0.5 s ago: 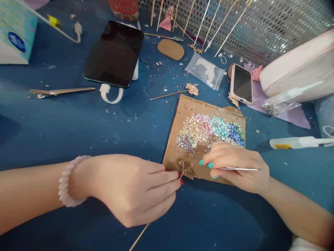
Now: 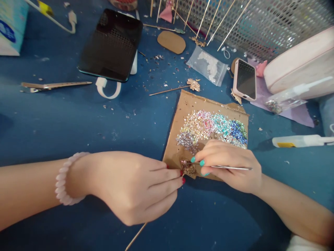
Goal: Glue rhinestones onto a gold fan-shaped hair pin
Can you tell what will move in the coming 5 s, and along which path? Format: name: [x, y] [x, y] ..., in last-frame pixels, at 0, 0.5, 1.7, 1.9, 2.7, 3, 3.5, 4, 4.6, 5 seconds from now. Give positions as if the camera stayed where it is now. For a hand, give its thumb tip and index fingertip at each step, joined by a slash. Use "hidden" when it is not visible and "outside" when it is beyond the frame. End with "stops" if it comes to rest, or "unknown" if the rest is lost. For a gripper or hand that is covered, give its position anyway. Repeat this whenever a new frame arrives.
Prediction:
metal tweezers: [221, 167] [221, 167] [222, 167] [223, 169] [223, 169] [227, 165] [229, 159] [240, 144] [244, 130] [239, 130]
right hand: [202, 172]/[201, 171] [200, 171]/[200, 171] [204, 170]/[201, 172] [203, 171]/[201, 172] [202, 168]/[201, 169] [206, 166]/[206, 166] [210, 166]/[212, 162] [222, 143]/[224, 143] [227, 129]/[227, 128] [225, 130]/[224, 130]

